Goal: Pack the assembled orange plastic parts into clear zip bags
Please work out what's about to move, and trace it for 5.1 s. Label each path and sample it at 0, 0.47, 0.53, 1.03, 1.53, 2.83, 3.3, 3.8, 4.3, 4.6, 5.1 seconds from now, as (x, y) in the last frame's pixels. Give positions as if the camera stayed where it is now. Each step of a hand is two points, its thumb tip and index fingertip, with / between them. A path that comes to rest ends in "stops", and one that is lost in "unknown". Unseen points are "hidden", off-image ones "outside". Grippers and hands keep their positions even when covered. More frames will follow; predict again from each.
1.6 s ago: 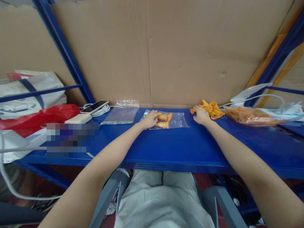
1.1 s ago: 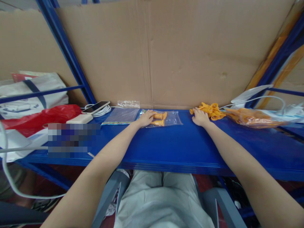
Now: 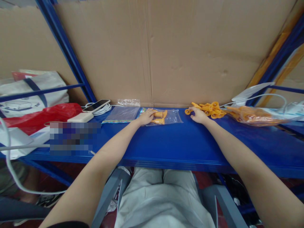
orange plastic toy leg: (190, 111) (182, 116) (182, 116) (178, 116) (169, 118) (166, 119) hidden hidden hidden hidden hidden
left hand: (152, 116)/(157, 113) (152, 116)/(158, 113) (152, 116)/(158, 113) (153, 116)/(158, 113) (158, 113)/(162, 111) (152, 113)/(153, 114) (158, 116)/(161, 114) stops
right hand: (191, 115)/(186, 110) (184, 117)/(177, 113) (185, 117)/(179, 112) (181, 117)/(177, 115) (175, 121)/(172, 120) (175, 122)/(172, 123) (191, 111)/(186, 110) (205, 110)/(203, 107) unknown

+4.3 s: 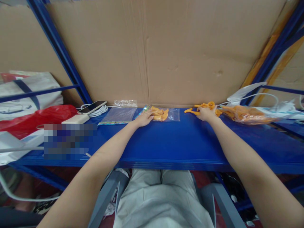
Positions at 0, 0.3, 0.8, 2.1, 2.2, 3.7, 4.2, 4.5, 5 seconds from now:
clear zip bag with colorful header: (162, 115) (162, 115) (162, 115) (162, 115) (162, 115) (166, 119) (168, 118) (163, 121) (164, 124)
orange plastic toy leg: (192, 110) (191, 110) (190, 112) (177, 115) (177, 115) (170, 119) hidden hidden hidden
left hand: (153, 116)/(155, 113) (153, 117)/(155, 113) (153, 117)/(156, 114) (154, 117)/(155, 110) (155, 117)/(157, 110) (156, 113)/(159, 112) (158, 116)/(160, 115) (158, 113)/(159, 116) (153, 109)/(154, 114)

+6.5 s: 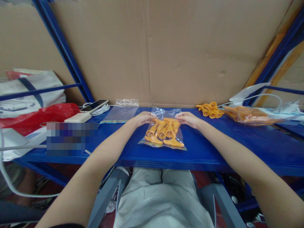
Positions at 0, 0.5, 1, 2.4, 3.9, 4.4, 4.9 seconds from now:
clear zip bag with colorful header: (163, 130) (164, 130) (162, 129) (165, 138) (263, 104) (261, 107) (259, 110)
left hand: (157, 117)/(156, 116) (153, 119)/(154, 117) (149, 116)/(152, 118) (158, 118)/(158, 122) (150, 114)/(153, 118) stops
right hand: (175, 118)/(176, 117) (175, 118)/(176, 118) (178, 118)/(179, 116) (171, 116)/(172, 120) (271, 101)/(267, 97) unknown

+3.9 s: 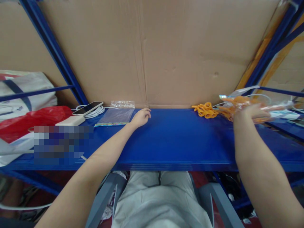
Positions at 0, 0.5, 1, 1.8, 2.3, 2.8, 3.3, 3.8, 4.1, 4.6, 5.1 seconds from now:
clear zip bag with colorful header: (254, 104) (253, 107) (251, 109) (244, 109) stops
clear zip bag with colorful header: (117, 115) (117, 115) (117, 115) (117, 115) (118, 115) (131, 114) (152, 112) (154, 113) (154, 114) (154, 114) (151, 115)
orange plastic toy leg: hidden hidden hidden hidden (197, 108) (198, 108) (194, 109) (187, 113) (181, 106) (178, 114) (176, 116)
left hand: (146, 116)/(150, 119) (146, 116)/(150, 120) (147, 116)/(151, 120) (147, 114)/(151, 112) (137, 117)/(134, 116) (139, 122)/(145, 117) (141, 123)/(153, 120) (143, 120)/(151, 119) (145, 119)/(150, 118) (145, 119)/(150, 119) (143, 117)/(145, 117)

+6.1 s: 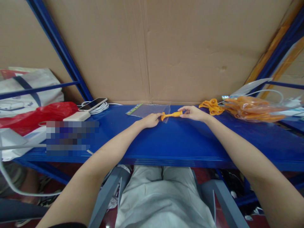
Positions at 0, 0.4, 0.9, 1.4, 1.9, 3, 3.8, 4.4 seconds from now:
clear zip bag with colorful header: (149, 111) (151, 111) (149, 112) (157, 112) (164, 112) (170, 114) (175, 114) (175, 114)
orange plastic toy leg: (172, 115) (171, 113) (165, 114) (166, 114) (167, 115) (167, 116) (164, 116) (163, 118)
left hand: (158, 119)/(164, 116) (159, 118)/(165, 112) (155, 112)/(158, 107) (145, 111)/(143, 110) (148, 110)/(148, 109) (153, 109)/(156, 109) (156, 109)/(159, 108) (156, 110)/(159, 113)
right hand: (180, 116)/(176, 112) (176, 114)/(175, 110) (171, 115)/(171, 112) (171, 116)/(171, 111) (173, 117)/(173, 114) (174, 121)/(172, 119) (170, 120)/(171, 118) (171, 120)/(171, 118)

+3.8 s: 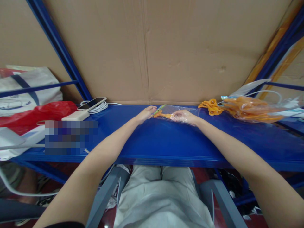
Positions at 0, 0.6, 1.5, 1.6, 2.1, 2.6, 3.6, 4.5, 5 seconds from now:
clear zip bag with colorful header: (175, 114) (175, 114) (162, 110) (162, 110) (162, 111) (162, 111) (170, 114) (174, 119) (174, 118)
orange plastic toy leg: (163, 116) (163, 117) (154, 113) (154, 113) (154, 113) (154, 113) (162, 116) (166, 120) (166, 120)
orange plastic toy leg: hidden hidden hidden hidden (209, 109) (186, 106) (173, 111) (170, 112) (169, 113)
left hand: (155, 109)/(158, 108) (156, 110)/(159, 113) (146, 112)/(149, 111) (145, 112)/(149, 112) (146, 113)/(149, 112) (146, 113)/(149, 113) (152, 115)/(157, 116) (156, 117)/(160, 118) (160, 116)/(163, 115)
right hand: (170, 120)/(170, 118) (170, 120)/(171, 118) (202, 105)/(201, 106) (208, 107)/(210, 106) (206, 112)/(207, 110) (191, 107)/(191, 105) (177, 113)/(180, 113) (173, 116)/(174, 114) (174, 116)/(174, 113)

